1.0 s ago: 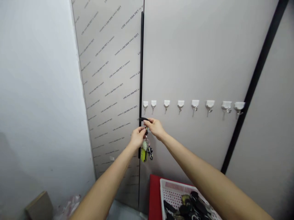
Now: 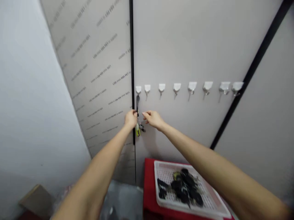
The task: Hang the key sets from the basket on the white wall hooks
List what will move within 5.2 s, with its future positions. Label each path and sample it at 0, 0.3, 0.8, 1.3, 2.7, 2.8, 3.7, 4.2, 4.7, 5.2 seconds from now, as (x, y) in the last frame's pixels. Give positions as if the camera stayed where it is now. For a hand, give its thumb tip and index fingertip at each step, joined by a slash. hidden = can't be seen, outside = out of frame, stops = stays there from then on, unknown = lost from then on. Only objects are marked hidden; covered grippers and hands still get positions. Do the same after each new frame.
black fob key set with leather strap: (181, 189) (181, 189) (179, 190) (180, 190) (150, 120) (148, 119) (146, 119) stops
black-headed keys on small ring: hidden hidden hidden hidden hidden hidden (191, 184) (189, 185) (187, 173) (168, 124)
left hand: (137, 114)/(138, 112) (136, 118)/(136, 115) (165, 179)/(168, 174) (171, 186)/(173, 186) (152, 119)/(153, 119) (150, 118)/(151, 118) (157, 139)/(156, 133) (177, 179)/(178, 176) (193, 180)/(190, 168) (173, 128)/(173, 129)
right hand: (143, 114)/(142, 119) (167, 161)/(165, 163) (186, 189)/(179, 183) (184, 188)/(177, 183) (150, 103)/(150, 107) (149, 103)/(149, 107) (192, 181)/(187, 178) (194, 180)/(191, 181) (189, 165)/(189, 167) (172, 118)/(173, 116)

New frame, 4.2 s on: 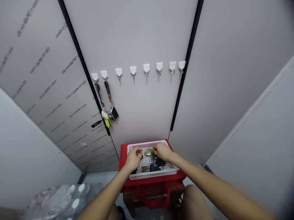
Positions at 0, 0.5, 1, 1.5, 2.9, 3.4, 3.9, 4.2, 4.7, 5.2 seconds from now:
black-headed keys on small ring: (154, 156) (149, 147) (128, 109) (119, 89) stops
black keys with silver clip: hidden hidden hidden hidden (156, 165) (154, 165) (150, 153) (144, 138) (133, 91) (134, 95)
left hand: (142, 154)/(144, 152) (151, 152)/(150, 143) (129, 111)/(130, 113) (118, 91)/(119, 93) (142, 159)/(144, 156) (142, 161)/(144, 158) (148, 158)/(150, 149) (142, 136)/(146, 137) (134, 92)/(135, 93) (135, 102)/(135, 100)
right hand: (156, 151)/(155, 153) (148, 141)/(148, 142) (127, 102)/(128, 100) (121, 81)/(118, 80) (152, 154)/(149, 150) (156, 160)/(152, 159) (151, 149)/(148, 148) (144, 132)/(143, 129) (130, 79)/(133, 81) (135, 88)/(137, 85)

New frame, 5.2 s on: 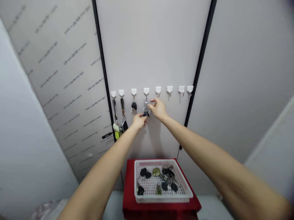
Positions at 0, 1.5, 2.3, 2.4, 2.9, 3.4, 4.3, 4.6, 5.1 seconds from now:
key bunch with brass ornament: (157, 172) (156, 181) (156, 155) (155, 136) (159, 103) (159, 109) stops
pair of black-headed keys: (146, 174) (146, 174) (146, 174) (146, 174) (146, 174) (146, 174) (145, 174) (155, 150) (168, 102)
left hand: (147, 117)/(146, 115) (151, 180)/(153, 177) (159, 156)/(160, 152) (157, 138)/(158, 137) (159, 106)/(158, 107) (157, 114)/(155, 111) (144, 171)/(144, 162) (159, 154)/(159, 151) (169, 107)/(168, 100)
right hand: (148, 105)/(150, 103) (162, 184)/(161, 183) (157, 142)/(158, 143) (157, 124)/(158, 126) (161, 93)/(162, 94) (163, 99)/(161, 98) (150, 169)/(148, 171) (156, 144)/(156, 146) (175, 94)/(176, 95)

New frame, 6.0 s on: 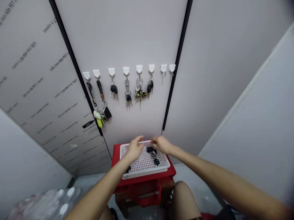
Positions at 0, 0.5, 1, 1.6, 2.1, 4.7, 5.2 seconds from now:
bunch of black-headed keys: (151, 150) (151, 151) (148, 142) (165, 88) (164, 81) hidden hidden
black keys on linked rings: (156, 160) (156, 160) (156, 160) (156, 160) (156, 160) (177, 158) (179, 157)
left hand: (144, 144)/(144, 136) (143, 159)/(145, 153) (151, 144)/(148, 136) (162, 92)/(159, 87) (164, 85)/(162, 81) unknown
right hand: (154, 143)/(152, 144) (150, 149)/(148, 150) (149, 136)/(149, 139) (168, 80)/(168, 83) (165, 73)/(166, 76) (179, 155)/(172, 150) (183, 155)/(175, 147)

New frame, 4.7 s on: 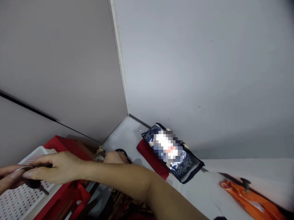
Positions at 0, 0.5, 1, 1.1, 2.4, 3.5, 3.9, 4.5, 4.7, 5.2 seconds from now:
black keys on linked rings: (33, 180) (35, 176) outside outside outside stops
right hand: (20, 181)/(17, 176) (29, 175)/(22, 165) outside outside unknown

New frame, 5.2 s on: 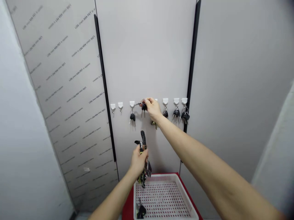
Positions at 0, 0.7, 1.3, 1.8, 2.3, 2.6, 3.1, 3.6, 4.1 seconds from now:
key set with neon green charm and strap: (142, 171) (156, 188) (138, 186) stops
black fob key set with leather strap: (147, 160) (162, 184) (152, 187) stops
black-headed keys on small ring: (133, 117) (133, 117) (133, 117) (133, 117) (131, 103) (154, 110) (156, 109) (156, 97) (154, 91)
black keys with silver clip: (144, 106) (165, 187) (158, 190) stops
key bunch with brass ornament: (154, 123) (154, 123) (154, 123) (158, 115) (159, 116) (157, 117) (165, 118) (163, 112) (166, 107)
pair of black-headed keys: (165, 114) (165, 114) (165, 114) (165, 114) (166, 106) (164, 114) (167, 112) (167, 102) (168, 103)
left hand: (147, 149)/(146, 149) (157, 184)/(160, 183) (136, 132)/(130, 127) (135, 119)/(134, 121) (133, 105)/(132, 107) (155, 112)/(155, 113) (159, 111)/(158, 113) (157, 98)/(157, 101) (155, 92)/(155, 95)
right hand: (145, 99)/(144, 102) (163, 182)/(159, 186) (161, 118)/(165, 111) (160, 118)/(159, 116) (165, 106)/(163, 105) (165, 110)/(163, 110) (167, 108)/(165, 109) (168, 99)/(166, 96) (168, 103)/(164, 101)

